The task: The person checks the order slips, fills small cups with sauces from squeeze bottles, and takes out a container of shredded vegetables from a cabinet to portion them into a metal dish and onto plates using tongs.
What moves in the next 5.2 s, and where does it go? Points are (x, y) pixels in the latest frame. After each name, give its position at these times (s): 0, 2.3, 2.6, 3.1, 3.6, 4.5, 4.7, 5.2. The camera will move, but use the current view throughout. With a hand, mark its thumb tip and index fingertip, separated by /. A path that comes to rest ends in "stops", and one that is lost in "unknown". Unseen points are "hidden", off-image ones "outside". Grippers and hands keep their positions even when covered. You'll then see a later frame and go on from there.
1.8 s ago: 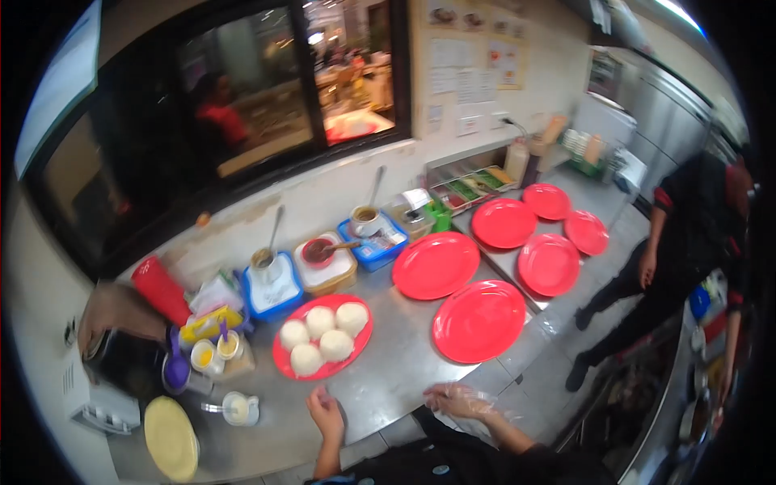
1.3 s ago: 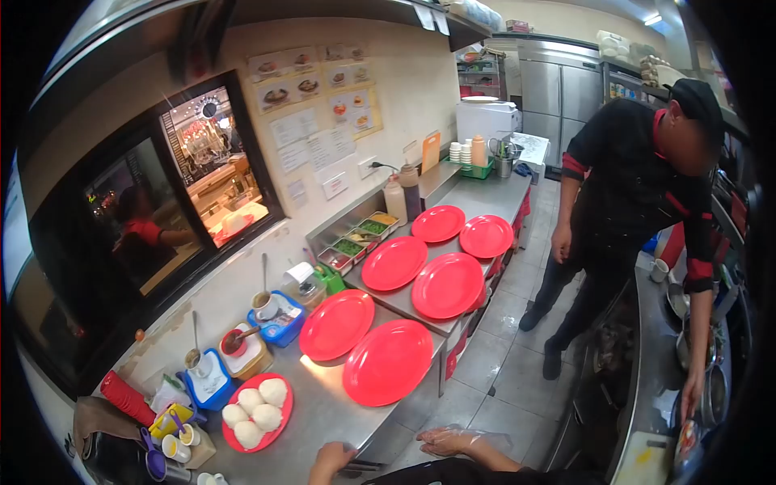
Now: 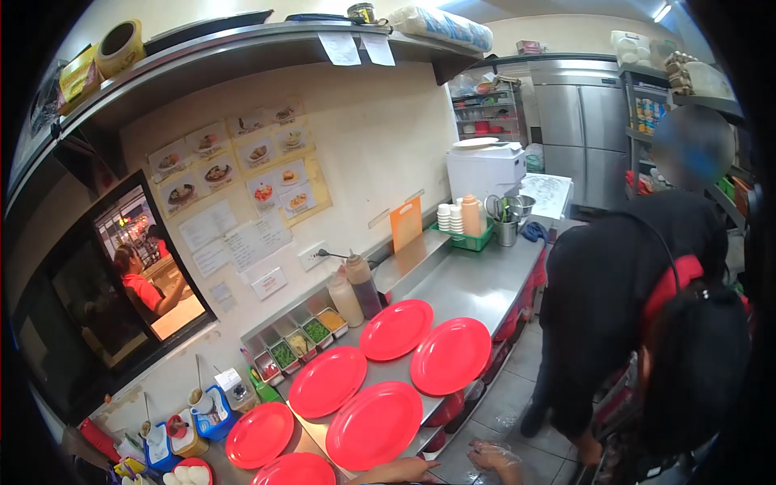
dark sliding window pane: (91, 297) (124, 276) (120, 286) stops
handwritten order slip with short list: (378, 50) (378, 50) (378, 50) (393, 45) (303, 257) (219, 483) (219, 469) (210, 443)
left hand: (436, 470)/(436, 473) (181, 266)/(182, 268) (212, 258)/(206, 253) (360, 331)/(347, 294) (270, 301)/(228, 289) (212, 484)/(215, 481) (214, 476)/(213, 472) (202, 450)/(203, 446)
right hand: (465, 451)/(470, 441) (438, 294)/(422, 294) (408, 104)/(397, 106) (407, 57)/(397, 56) (360, 279)/(337, 263) (243, 363)/(243, 360) (251, 365)/(252, 357) (234, 352)/(238, 350)

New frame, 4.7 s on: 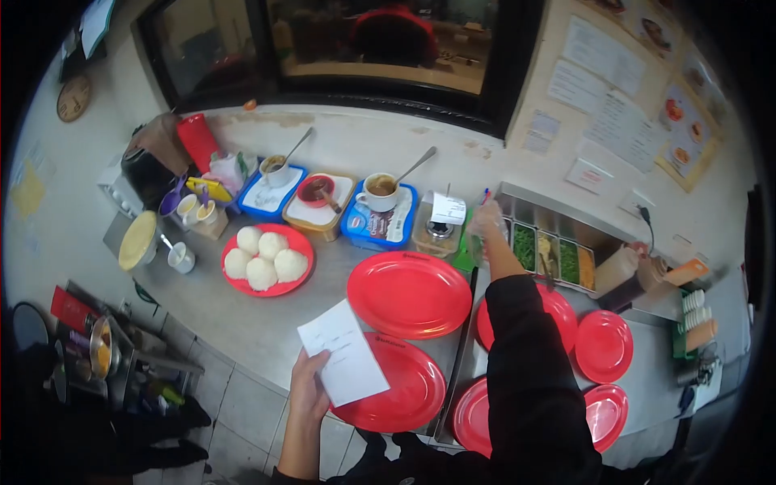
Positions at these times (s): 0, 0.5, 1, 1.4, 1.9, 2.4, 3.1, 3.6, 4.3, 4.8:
handwritten order slip with short list: (343, 353) (370, 319) (358, 305) (351, 321) (344, 313) (352, 294) (453, 199) (442, 227) stops
long printed receipt: (449, 210) (449, 210) (449, 210) (449, 210) (449, 210) (449, 210) (547, 208) (456, 297) (371, 318) (514, 344)
red pen: (487, 195) (488, 195) (401, 347) (402, 363) (387, 381) (485, 210) (586, 210) (485, 235) (484, 204) (484, 204)
left hand: (323, 348)/(324, 329) (345, 315)/(348, 298) (328, 309)/(339, 285) (320, 323)/(333, 298) (311, 315)/(321, 289) (325, 287)/(312, 264) (449, 195)/(444, 178) (460, 279)/(465, 248) (364, 332)/(362, 326) (528, 361)/(527, 319)
right hand: (472, 208)/(481, 202) (484, 191)/(488, 192) (379, 340)/(379, 321) (376, 342)/(378, 329) (367, 363)/(363, 350) (471, 204)/(469, 215) (564, 201)/(566, 205) (481, 240)/(479, 238) (512, 197)/(518, 204) unknown

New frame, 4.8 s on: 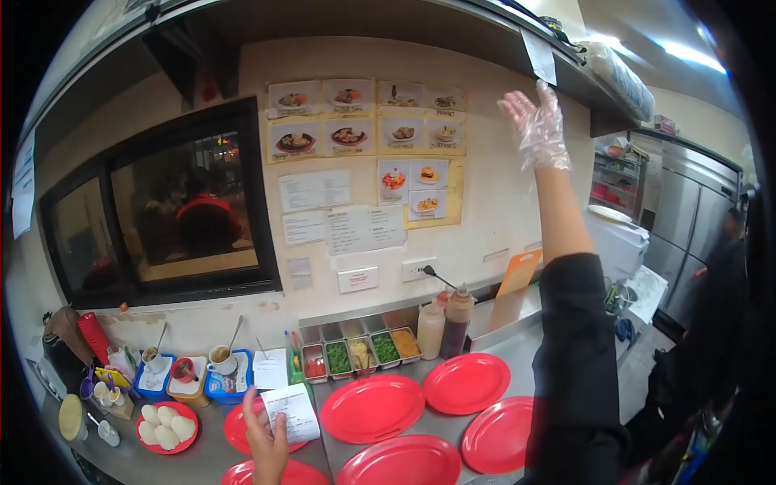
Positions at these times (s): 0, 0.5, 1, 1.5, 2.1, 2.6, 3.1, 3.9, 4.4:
handwritten order slip with long list: (540, 57) (524, 129) (383, 410) (424, 409) (421, 424) (415, 430) (420, 422) (431, 419) (412, 411)
long printed receipt: (291, 413) (380, 384) (335, 408) (361, 431) (359, 429) (359, 431) (388, 417) (402, 425) (387, 426)
small printed receipts: hidden hidden hidden hidden hidden (299, 359) (299, 359) (305, 370) (368, 414)
left hand: (281, 414)/(256, 387) (374, 397)/(339, 368) (372, 418)/(339, 394) (354, 444)/(337, 405) (346, 448)/(334, 406) (349, 449)/(340, 410) (381, 415)/(370, 389) (306, 377)/(288, 367) (382, 422)/(377, 413)
right hand: (536, 80)/(524, 84) (556, 172)/(533, 160) (445, 445)/(421, 420) (441, 403)/(439, 398) (441, 415)/(440, 410) (434, 421)/(435, 416) (423, 423)/(421, 413) (437, 417)/(438, 408) (408, 419)/(407, 403)

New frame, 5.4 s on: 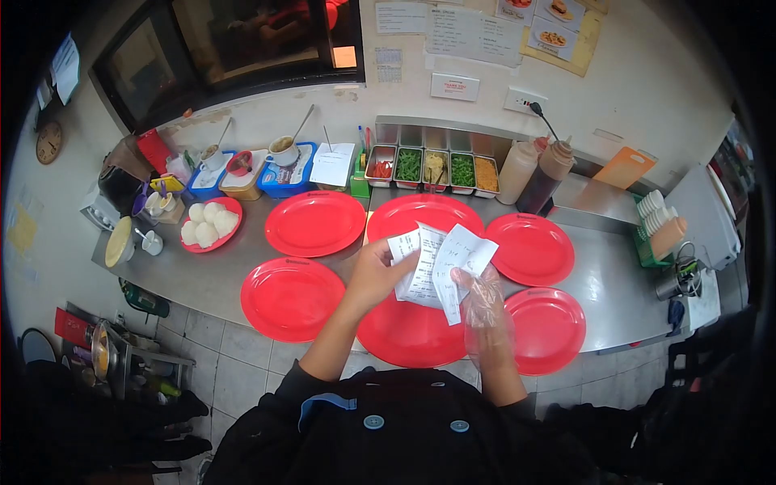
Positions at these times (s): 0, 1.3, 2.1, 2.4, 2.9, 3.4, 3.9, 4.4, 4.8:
handwritten order slip with long list: (461, 267) (483, 277) (455, 272) (473, 259) stops
long printed receipt: (423, 269) (448, 285) (428, 274) (437, 256) stops
small printed receipts: (405, 247) (383, 315) (402, 310) (404, 285) (406, 300) (440, 280) (449, 283) (440, 276) (435, 269)
left hand: (415, 250)/(416, 233) (380, 309)/(362, 286) (391, 317)/(389, 297) (395, 290)/(393, 279) (397, 300)/(399, 294) (402, 315)/(411, 294) (405, 297)/(408, 290) (400, 260)/(401, 257) (402, 270)/(403, 260)
right hand: (455, 269)/(457, 249) (480, 288)/(485, 272) (450, 281)/(465, 258) (420, 286)/(420, 284) (432, 287)/(427, 284) (461, 284)/(463, 284) (467, 284)/(468, 281) (453, 276)/(456, 268) (453, 268)/(457, 266)

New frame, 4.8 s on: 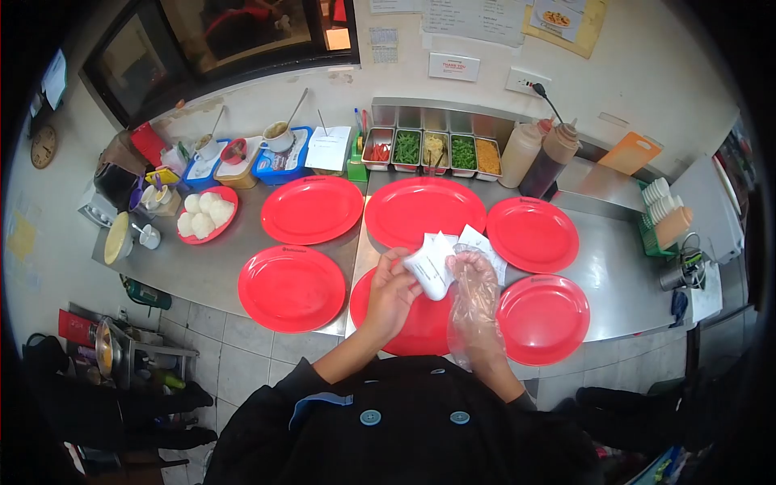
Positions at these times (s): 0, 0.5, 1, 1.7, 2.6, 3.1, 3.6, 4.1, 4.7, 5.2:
handwritten order slip with long list: (481, 249) (481, 249) (481, 249) (481, 249) (481, 249) (481, 249) (481, 249) (481, 249) (473, 252) (511, 218)
long printed receipt: (451, 240) (451, 240) (451, 240) (451, 240) (451, 240) (451, 240) (451, 240) (442, 237) (432, 234) (408, 220)
small printed receipts: (430, 267) (429, 269) (440, 239) (456, 255) (437, 221) (422, 230) (341, 140) (332, 144) stops
left hand: (399, 259)/(401, 249) (420, 256)/(424, 250) (380, 184)/(384, 184) (357, 154)/(352, 159) (422, 189)/(424, 183) (406, 195)/(403, 186) (323, 126)/(322, 123) (318, 143)/(318, 134) (433, 236)/(428, 218) (394, 240)/(397, 202)
right hand: (453, 257)/(458, 254) (441, 256)/(448, 253) (446, 233)/(452, 234) (468, 248)/(477, 250) (448, 215)/(450, 209) (432, 218)/(435, 212) (346, 128)/(348, 134) (342, 135)/(352, 135) (481, 242)/(475, 224) (538, 206)/(540, 200)

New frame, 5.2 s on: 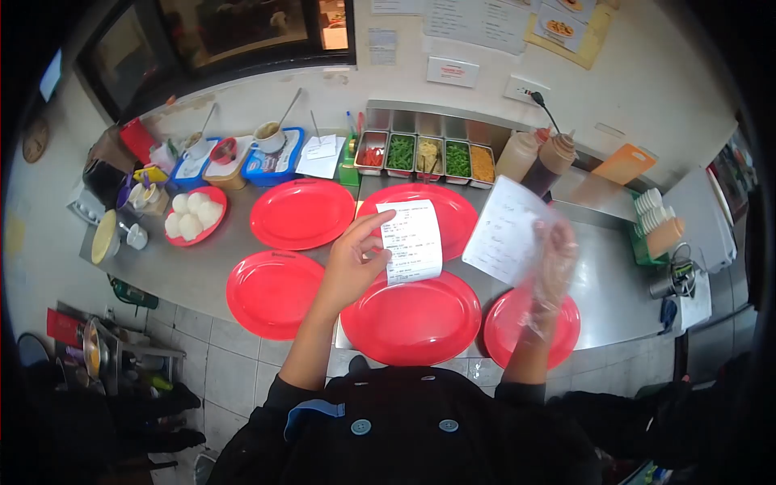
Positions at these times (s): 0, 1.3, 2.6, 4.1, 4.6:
dark sliding window pane: (233, 30) outside (248, 43) stops
handwritten order slip with long list: (509, 233) (534, 338) (486, 270) (492, 281) (488, 282)
long printed receipt: (411, 241) (323, 39) (401, 283) (425, 277) (423, 272)
left hand: (389, 253)/(394, 213) (319, 32)/(323, 32) (369, 268)/(378, 231) (391, 276)/(395, 226) (388, 272)/(395, 221)
right hand: (536, 221)/(538, 214) (553, 305)/(560, 305) (519, 273)/(522, 271) (529, 286)/(529, 285) (526, 282)/(526, 283)

